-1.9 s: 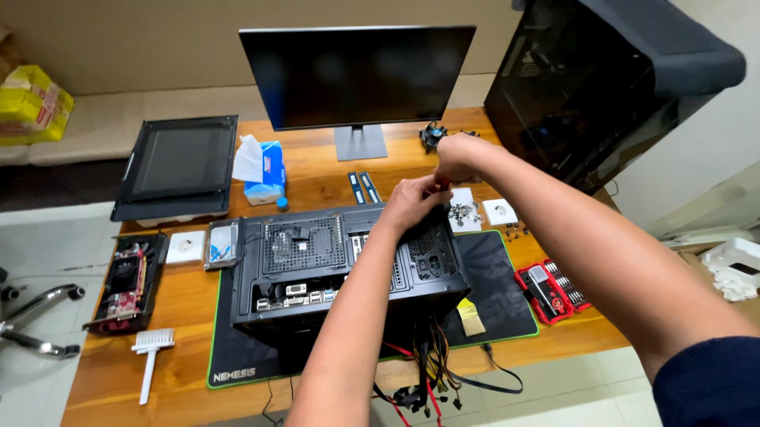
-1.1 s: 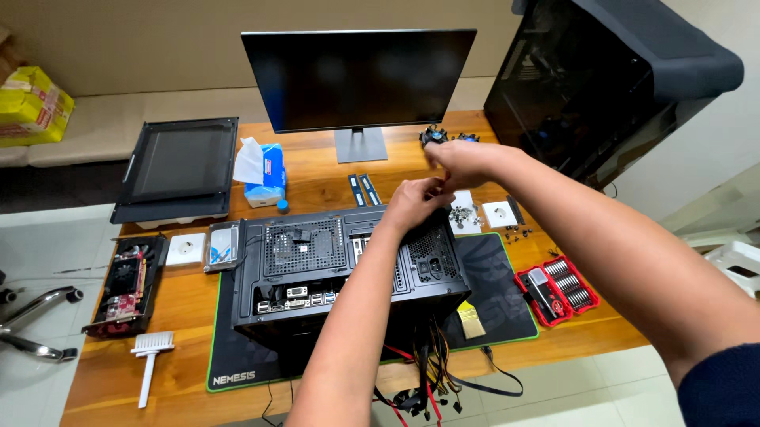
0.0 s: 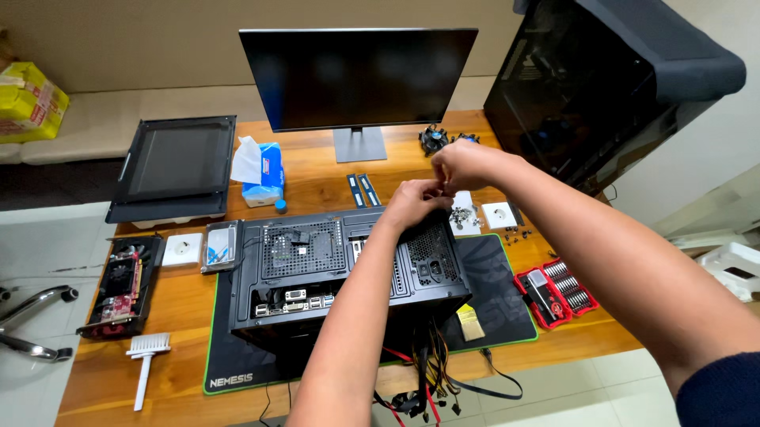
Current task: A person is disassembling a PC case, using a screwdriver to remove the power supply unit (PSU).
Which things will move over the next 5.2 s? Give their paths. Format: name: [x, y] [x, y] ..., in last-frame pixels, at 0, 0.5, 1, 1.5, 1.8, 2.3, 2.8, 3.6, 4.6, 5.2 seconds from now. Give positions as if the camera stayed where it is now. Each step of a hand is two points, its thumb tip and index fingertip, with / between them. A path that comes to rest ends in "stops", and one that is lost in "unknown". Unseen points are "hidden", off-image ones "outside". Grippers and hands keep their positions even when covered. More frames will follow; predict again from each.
red and black precision screwdriver: [443, 183] [444, 188] [443, 195] [439, 194] [444, 195] [447, 196] [448, 196] [446, 193] [444, 198] [441, 198]
left hand: [454, 205]/[449, 193] [455, 206]/[446, 195] [414, 242]/[424, 244] [405, 315]/[402, 306] [415, 314]/[413, 308] [401, 316]/[410, 296] [394, 318]/[400, 301] [416, 310]/[415, 299] [421, 313]/[416, 304] [422, 315]/[411, 321]
right hand: [444, 192]/[445, 185] [440, 189]/[453, 179] [443, 194]/[443, 188] [438, 197]/[446, 179] [458, 183]/[454, 180] [452, 204]/[455, 194] [443, 198]/[466, 188] [444, 190]/[460, 182] [449, 180]/[449, 184] [446, 193]/[455, 205]

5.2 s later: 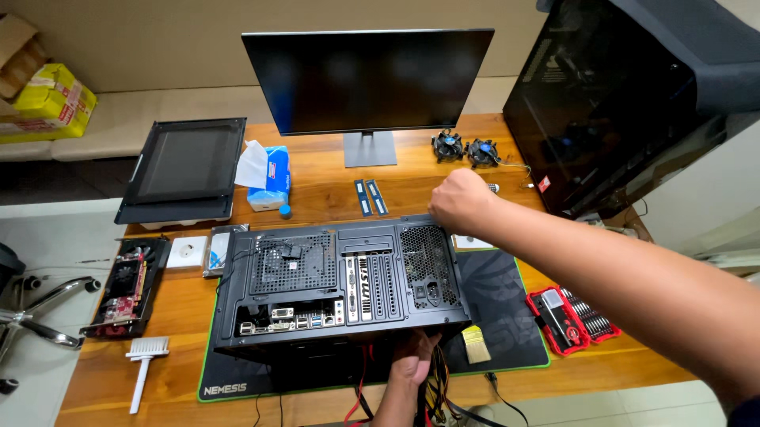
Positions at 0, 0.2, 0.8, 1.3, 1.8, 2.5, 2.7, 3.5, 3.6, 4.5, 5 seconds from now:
red and black precision screwdriver: [443, 212] [442, 212] [439, 211] [433, 212] [446, 183] [533, 242] [532, 242] [538, 233] [535, 231] [501, 259] [508, 268]
left hand: [424, 331]/[412, 338] [418, 325]/[421, 315] [421, 325]/[420, 319] [422, 324]/[418, 319] [426, 328]/[416, 321] [441, 347]/[430, 335] [409, 395]/[398, 382] [437, 380]/[428, 365] [430, 362]/[422, 348] [386, 325]/[403, 308] [436, 283]/[415, 297]
right hand: [449, 207]/[459, 220] [445, 203]/[454, 216] [455, 210]/[457, 213] [450, 214]/[454, 217] [450, 193]/[463, 195] [530, 247]/[538, 252] [524, 249]/[531, 253] [527, 234]/[529, 237] [523, 231]/[524, 232] [490, 256]/[479, 248] [498, 270]/[488, 260]

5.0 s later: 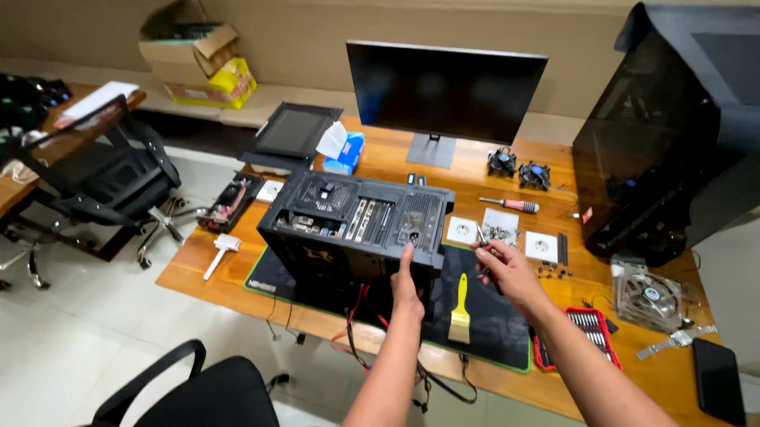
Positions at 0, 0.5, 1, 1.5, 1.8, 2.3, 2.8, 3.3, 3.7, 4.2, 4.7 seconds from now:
red and black precision screwdriver: [489, 251] [482, 229] [458, 209] [438, 207] [434, 199] [444, 201] [414, 192] [402, 189] [405, 189] [414, 182] [410, 187]
left hand: [416, 236]/[409, 258] [416, 240]/[413, 261] [399, 244]/[390, 271] [402, 248]/[395, 270] [405, 252]/[398, 272] [401, 253]/[370, 285] [404, 250]/[366, 272] stops
right hand: [479, 250]/[476, 242] [473, 229]/[468, 223] [456, 214]/[445, 212] [441, 211]/[433, 211] [441, 203]/[438, 195] [457, 199]/[456, 194] [413, 193]/[413, 187] [407, 186]/[411, 186] [408, 188]/[414, 187] [411, 175]/[412, 181] [411, 179]/[405, 184]

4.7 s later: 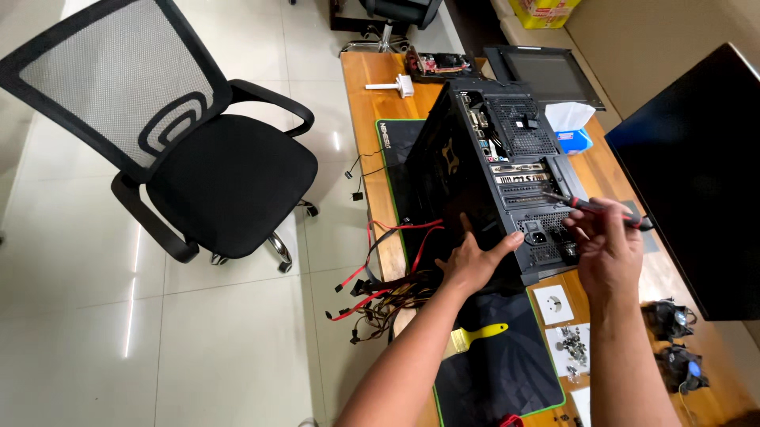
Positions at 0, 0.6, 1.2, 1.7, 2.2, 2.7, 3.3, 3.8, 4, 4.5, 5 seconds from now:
red and black precision screwdriver: [597, 210] [591, 195] [591, 195] [561, 195] [552, 196] [553, 196] [551, 199] [559, 198] [557, 200] stops
right hand: [610, 206]/[597, 203] [578, 192]/[576, 193] [572, 192]/[573, 193] [566, 184]/[592, 184] [574, 185]/[571, 188] [551, 181]/[588, 199] [555, 191]/[573, 193] [554, 178]/[600, 205] [555, 181]/[598, 206] [560, 195]/[583, 196] [547, 188]/[596, 206]

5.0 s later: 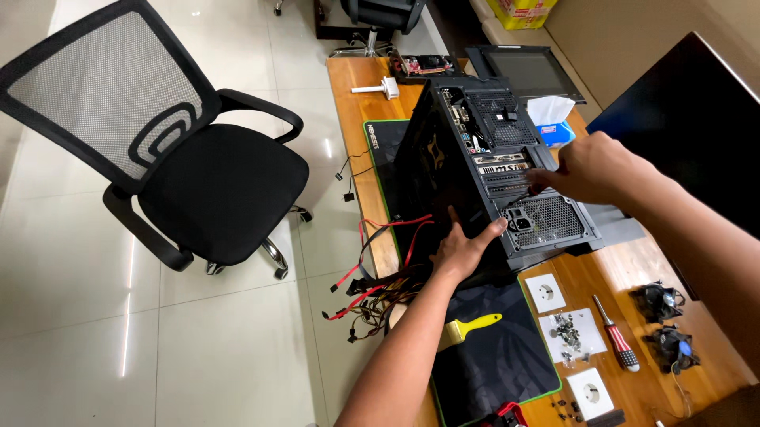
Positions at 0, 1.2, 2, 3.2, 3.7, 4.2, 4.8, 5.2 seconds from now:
red and black precision screwdriver: [534, 189] [537, 187] [543, 185] [541, 188] [541, 189] [541, 189] [557, 180] [550, 174]
right hand: [527, 176]/[575, 191] [535, 176]/[578, 184] [543, 170]/[589, 185] [537, 184]/[567, 201] [549, 193]/[547, 184] [536, 195]/[558, 193] [551, 187]/[557, 195] [537, 179]/[534, 190]

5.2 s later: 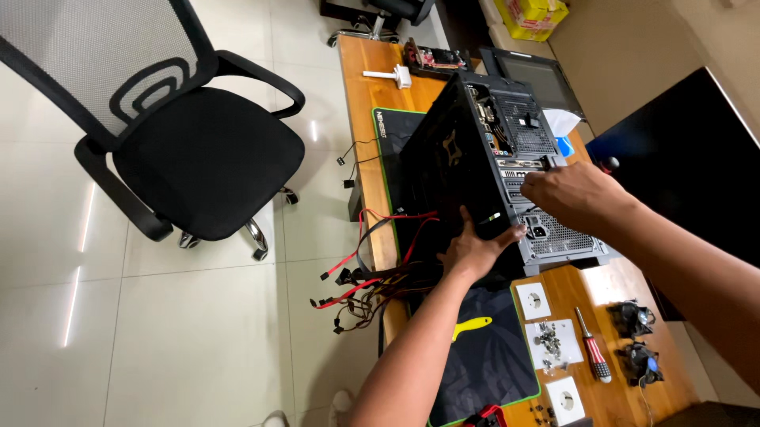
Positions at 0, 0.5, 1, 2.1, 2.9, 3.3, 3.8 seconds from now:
red and black precision screwdriver: [568, 187] [572, 194] [568, 183] [573, 186] [558, 198] stops
right hand: [554, 191]/[548, 201] [553, 199]/[556, 212] [541, 196]/[541, 207] [542, 199]/[549, 209] [561, 209]/[573, 204] [555, 192]/[592, 214] [561, 205]/[575, 196]

